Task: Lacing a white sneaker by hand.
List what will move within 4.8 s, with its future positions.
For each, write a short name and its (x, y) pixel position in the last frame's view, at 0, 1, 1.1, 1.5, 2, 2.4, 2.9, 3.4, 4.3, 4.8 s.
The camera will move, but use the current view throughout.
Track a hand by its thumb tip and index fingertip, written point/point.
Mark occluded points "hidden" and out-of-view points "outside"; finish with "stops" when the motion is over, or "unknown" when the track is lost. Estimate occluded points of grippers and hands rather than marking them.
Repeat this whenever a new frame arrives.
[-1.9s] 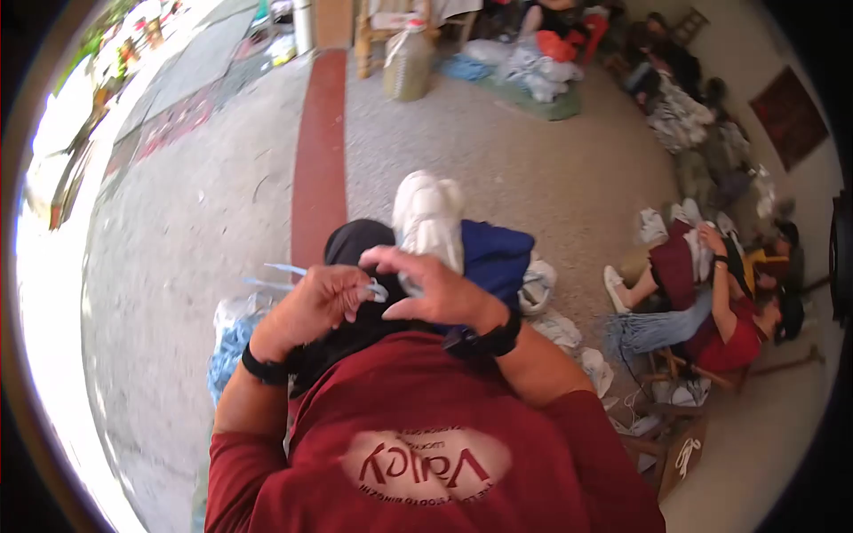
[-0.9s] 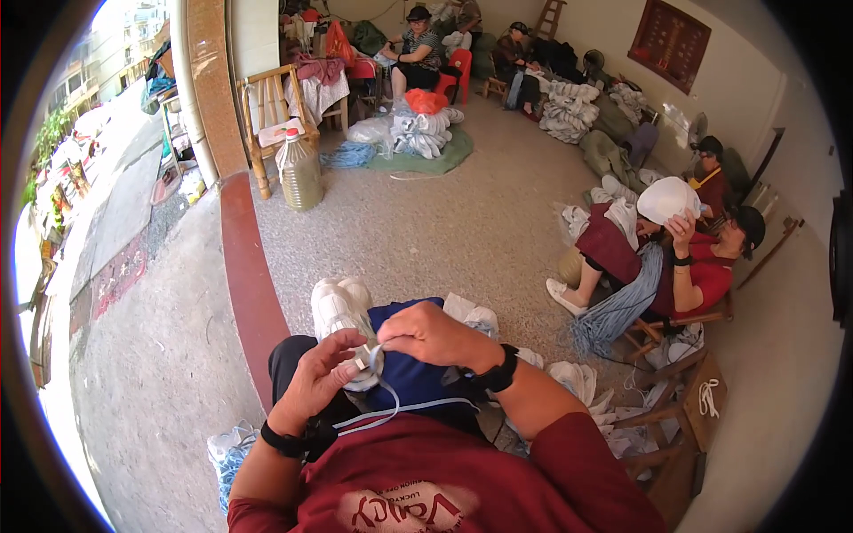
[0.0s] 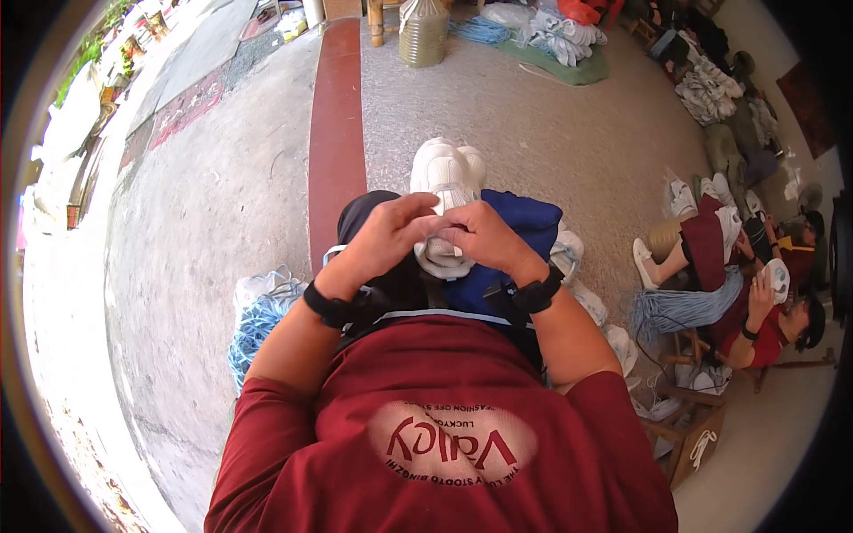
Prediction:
white sneaker: (444, 200) (441, 217) (442, 216) (441, 213) (442, 215) (445, 217) (447, 212) (451, 209) stops
light blue shoelace: (433, 227) (435, 200) (437, 199) (441, 196) (442, 198) (444, 199) (447, 194) (454, 194) (418, 209) (419, 210)
left hand: (433, 219)/(437, 210) (429, 201)/(424, 201) (432, 201)/(430, 203) (431, 202)/(431, 204) (431, 199)/(425, 199) (435, 205)/(431, 203) (441, 195)/(435, 193) (437, 201)/(432, 193) (138, 333)/(141, 333) (182, 357)/(186, 360)
right hand: (436, 234)/(445, 240) (448, 202)/(457, 199) (450, 200)/(458, 198) (449, 199)/(457, 198) (450, 198)/(460, 198) (458, 206)/(456, 193) (455, 199)/(456, 196) (472, 202)/(479, 200) (687, 223)/(684, 229) (562, 197)/(569, 206)

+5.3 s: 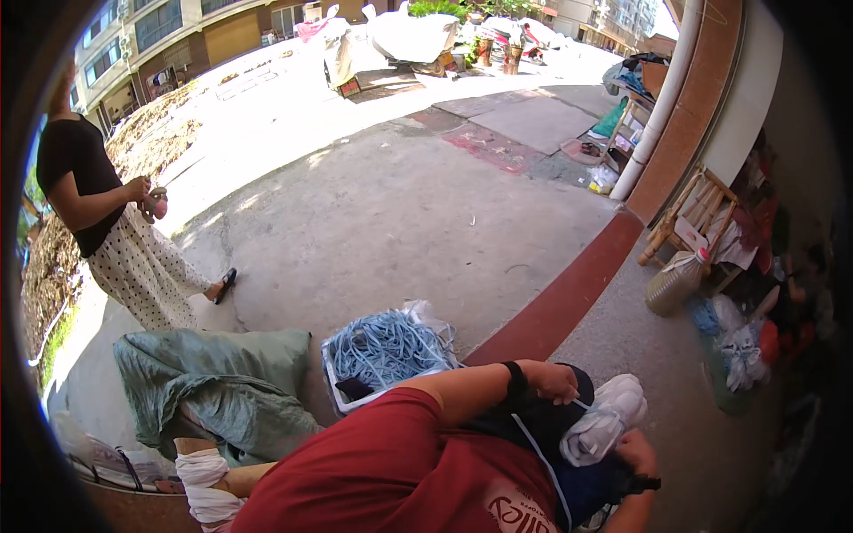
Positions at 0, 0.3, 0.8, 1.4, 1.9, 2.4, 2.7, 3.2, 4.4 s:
light blue shoelace: (596, 410) (622, 416) (600, 397) (613, 413) stops
left hand: (573, 396)/(561, 402) (594, 419)/(589, 419) (599, 422)/(596, 421) (604, 411)/(602, 409) (601, 412)/(596, 411) (607, 409)/(607, 407) (606, 419)/(612, 418) (604, 417)/(608, 415) (606, 416)/(604, 416)
right hand: (621, 449)/(619, 452) (631, 433)/(631, 428) (619, 427)/(619, 434) (626, 417)/(624, 424) (620, 421)/(622, 428) (624, 414)/(623, 421) (622, 419)/(621, 427) (616, 419)/(619, 427) (609, 414)/(610, 415)

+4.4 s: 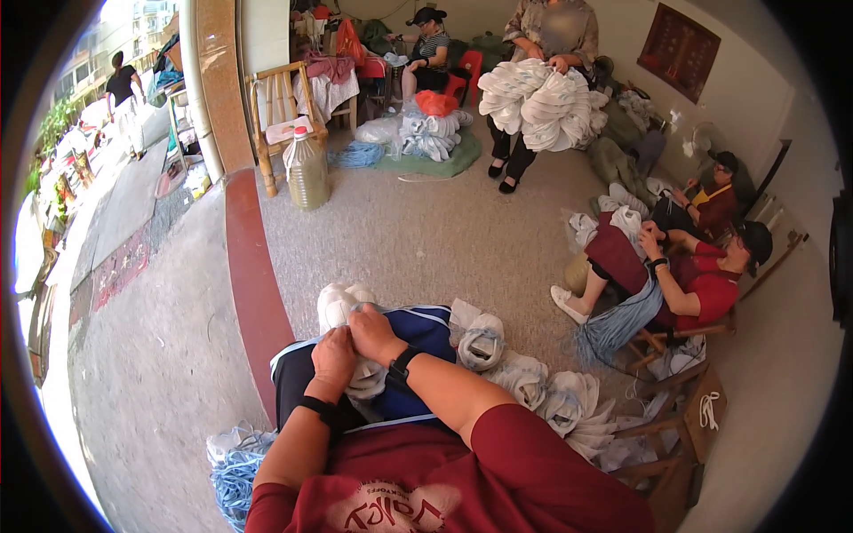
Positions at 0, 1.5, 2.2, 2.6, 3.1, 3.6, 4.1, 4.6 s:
left hand: (350, 336)/(350, 336) (365, 371)/(355, 375) (337, 350)/(344, 360) (330, 350)/(339, 357) (336, 352)/(343, 358) (326, 355)/(336, 358) (324, 359)/(335, 364) (308, 353)/(314, 367)
right hand: (353, 327)/(356, 325) (367, 323)/(366, 321) (366, 350)/(361, 348) (373, 339)/(368, 337) (374, 332)/(369, 329) (369, 330)/(362, 325) (372, 329)/(364, 319) (382, 321)/(368, 314)

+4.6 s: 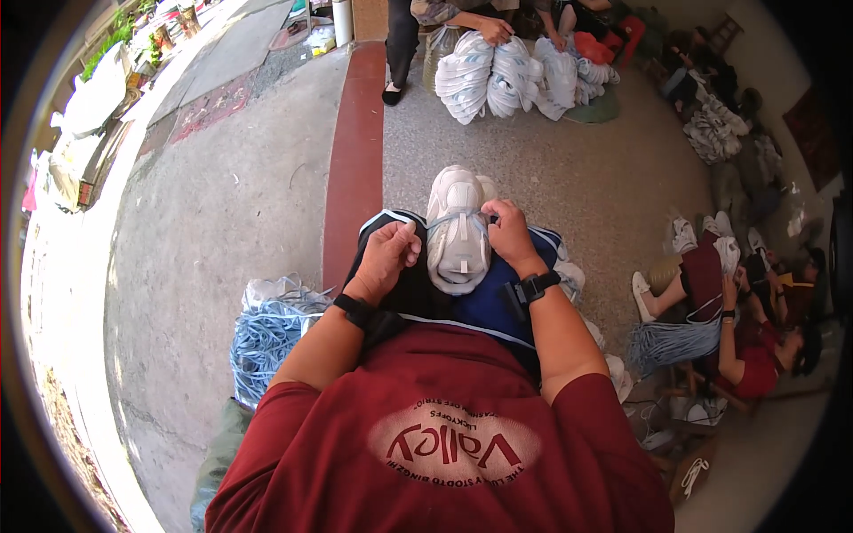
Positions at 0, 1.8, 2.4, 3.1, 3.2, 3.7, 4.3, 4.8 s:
left hand: (412, 224)/(413, 240) (448, 199)/(445, 203) (405, 193)/(396, 193) (455, 208)/(453, 204) (451, 211)/(447, 207) (438, 209)/(440, 207) (443, 212)/(440, 207) (443, 215)/(436, 212)
right hand: (496, 223)/(486, 210) (458, 228)/(456, 225) (465, 224)/(460, 216) (468, 216)/(464, 209) (469, 219)/(466, 210) (455, 218)/(453, 212) (464, 215)/(462, 210) (464, 205)/(467, 213)

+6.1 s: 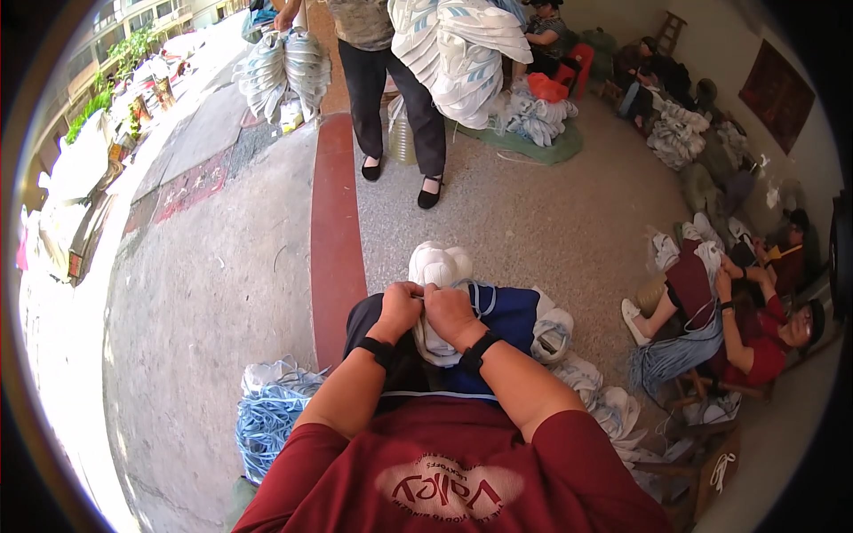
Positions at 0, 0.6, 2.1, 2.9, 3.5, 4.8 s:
light blue shoelace: (424, 293) (419, 341) (445, 334) (454, 359) (452, 364) (440, 357)
left hand: (422, 301)/(423, 296) (414, 302)/(418, 292) (441, 342)/(446, 321) (436, 390)/(448, 387) (447, 378)/(445, 370) (431, 369)/(435, 366)
right hand: (430, 297)/(432, 296) (404, 433)/(425, 432) (446, 354)/(433, 366) (445, 380)/(438, 394) (441, 383)/(461, 398) (447, 365)/(446, 380)

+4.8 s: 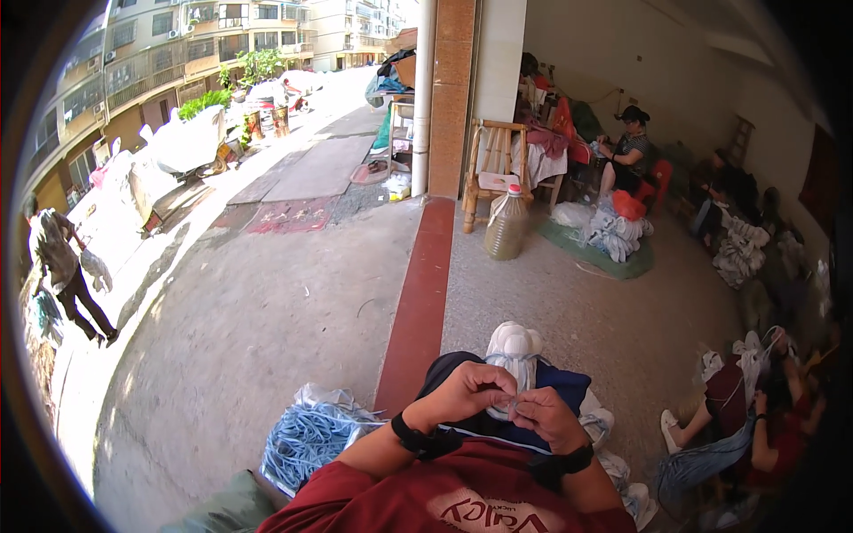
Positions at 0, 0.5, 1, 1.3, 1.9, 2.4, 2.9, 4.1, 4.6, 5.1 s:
light blue shoelace: (513, 397) (539, 351) (576, 321) (508, 380) (489, 399) (485, 398) (487, 397) (487, 409) stops
left hand: (508, 400)/(512, 397) (498, 404)/(506, 386) (524, 370)/(520, 360) (528, 411)/(515, 412) (528, 412)/(521, 414) (532, 408)/(524, 412) (531, 411)/(523, 412) (537, 432)/(514, 431) (540, 430)/(519, 429) (537, 421)/(515, 421)
right hand: (517, 404)/(512, 417) (568, 315)/(565, 330) (749, 259)/(738, 258) (540, 333)/(538, 333) (527, 364)/(526, 363) (513, 366)/(508, 359) (508, 355)/(514, 366) (521, 363)/(523, 361) stops

